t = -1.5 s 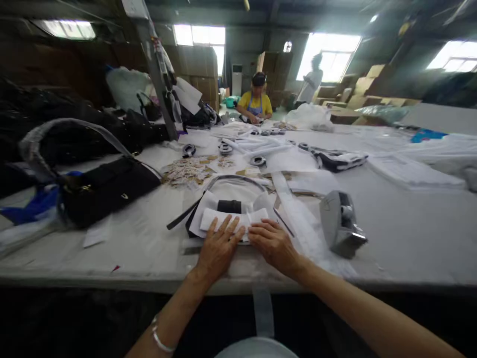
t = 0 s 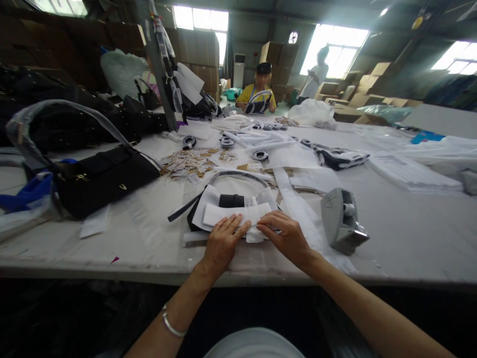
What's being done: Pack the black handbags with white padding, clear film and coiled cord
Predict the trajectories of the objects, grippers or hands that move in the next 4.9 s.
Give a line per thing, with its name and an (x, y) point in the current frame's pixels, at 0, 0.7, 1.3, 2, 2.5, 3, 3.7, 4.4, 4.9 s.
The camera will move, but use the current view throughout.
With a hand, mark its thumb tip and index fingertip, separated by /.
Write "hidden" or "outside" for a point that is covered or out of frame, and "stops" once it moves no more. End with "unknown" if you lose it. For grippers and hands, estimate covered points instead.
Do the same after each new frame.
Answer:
translucent white wrapping strip: (255, 229) (257, 263) (255, 277) (254, 212) stops
piece of clear tape: hidden hidden hidden hidden hidden hidden hidden (361, 252) (343, 232)
left hand: (236, 231)/(251, 222) (249, 231)/(252, 225) (248, 232)/(253, 226) (252, 227)/(250, 228) (255, 234)/(255, 220) (252, 233)/(257, 221) (247, 234)/(256, 223) stops
right hand: (258, 226)/(259, 229) (259, 236)/(254, 236) (264, 259)/(252, 259) (250, 207)/(252, 208) (247, 207)/(251, 204) (336, 193)/(335, 192) (358, 215)/(356, 225) (359, 248)/(364, 255) (351, 238)/(356, 243)

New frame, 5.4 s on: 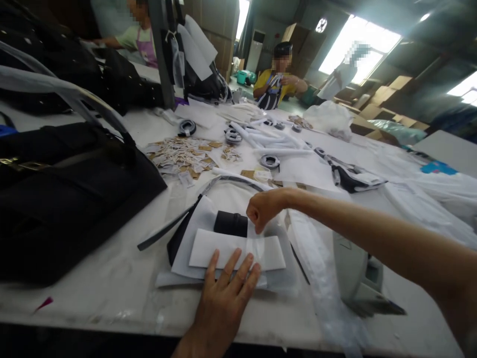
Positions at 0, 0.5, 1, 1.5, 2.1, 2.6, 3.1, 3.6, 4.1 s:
piece of clear tape: (255, 237) (256, 216) (255, 239) hidden hidden hidden hidden hidden hidden
left hand: (251, 286)/(260, 269) (252, 288)/(261, 268) (252, 284)/(261, 268) (228, 288)/(239, 263) (196, 268)/(208, 255) (198, 247)/(197, 229) (198, 232)/(192, 215) (188, 227)/(192, 212) (184, 244)/(195, 235)
right hand: (260, 234)/(261, 228) (253, 193)/(253, 193) (243, 219)/(243, 207) (239, 277)/(236, 240) (232, 275)/(231, 241) (226, 270)/(220, 246) (223, 277)/(221, 246) (221, 271)/(217, 245) (222, 272)/(217, 247)

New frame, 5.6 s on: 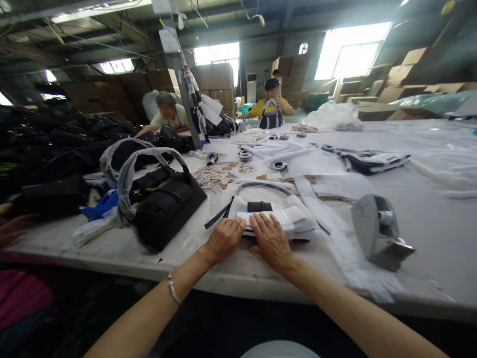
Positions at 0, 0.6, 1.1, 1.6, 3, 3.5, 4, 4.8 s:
black handbag wrapped in white padding: (267, 218) (265, 215) (261, 209) (254, 203) (265, 211) (267, 213) (263, 212) (272, 215)
translucent white wrapping strip: hidden hidden (317, 199) (311, 198) (262, 258) (253, 208) (253, 201) (257, 281)
left hand: (239, 230)/(246, 222) (244, 229)/(252, 221) (237, 227)/(240, 212) (232, 223)/(231, 209) (244, 230)/(251, 220) (248, 233)/(257, 225) stops
right hand: (252, 244)/(250, 219) (257, 230)/(256, 223) (333, 218)/(325, 208) (313, 219)/(311, 219) (280, 292)/(292, 305) (258, 194)/(263, 193) (252, 190)/(253, 187) (261, 231)/(255, 233)

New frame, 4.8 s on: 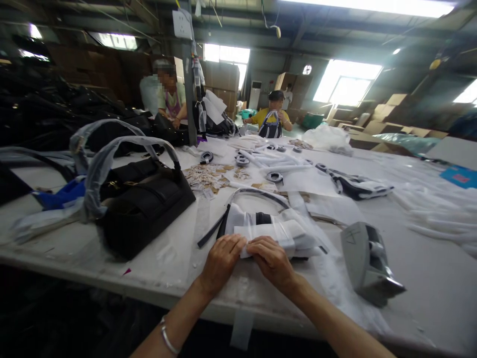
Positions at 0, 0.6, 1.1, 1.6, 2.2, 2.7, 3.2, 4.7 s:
translucent white wrapping strip: (243, 313) (239, 310) hidden hidden (245, 314) (248, 245) (251, 230) (250, 315)
left hand: (238, 249)/(247, 240) (239, 250)/(246, 240) (244, 254)/(247, 243) (250, 252)/(249, 245) (246, 251)/(250, 251) (244, 255)/(249, 251) (243, 239)/(246, 247) (234, 252)/(244, 239)
right hand: (253, 250)/(246, 252) (249, 248)/(249, 251) (248, 258)/(242, 254) (250, 260)/(247, 258) (259, 313)/(248, 295) (255, 239)/(247, 240) (251, 222)/(254, 225) (253, 254)/(246, 254)

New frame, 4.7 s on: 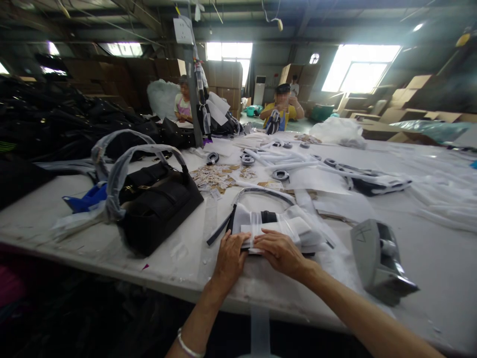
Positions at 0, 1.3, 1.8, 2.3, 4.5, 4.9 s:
translucent white wrapping strip: (259, 308) hidden (254, 229) (259, 267) (258, 228) (262, 300)
left hand: (242, 249)/(252, 238) (261, 254)/(258, 246) (259, 246)/(255, 245) (258, 255)/(261, 248) (259, 244)/(256, 245) (255, 245)/(258, 247)

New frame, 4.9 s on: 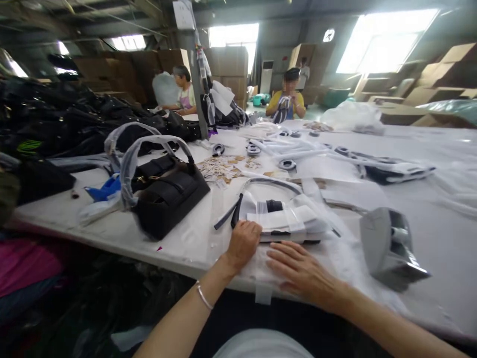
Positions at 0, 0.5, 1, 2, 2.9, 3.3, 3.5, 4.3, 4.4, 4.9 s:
translucent white wrapping strip: (264, 278) (260, 239) (262, 216) (257, 212) stops
piece of clear tape: hidden hidden hidden hidden hidden (403, 271) (361, 252) (257, 206) (258, 202) hidden
left hand: (257, 231)/(260, 233) (255, 237)/(263, 235) (257, 224)/(258, 231) (263, 233)/(266, 223) stops
right hand: (280, 273)/(266, 262) (266, 233)/(261, 236) (263, 210)/(263, 212) (299, 193)/(298, 191) (422, 246)/(424, 257) (411, 277)/(417, 290) (407, 293)/(425, 308) (262, 209)/(257, 202) (262, 197)/(254, 188) (251, 205)/(254, 204)

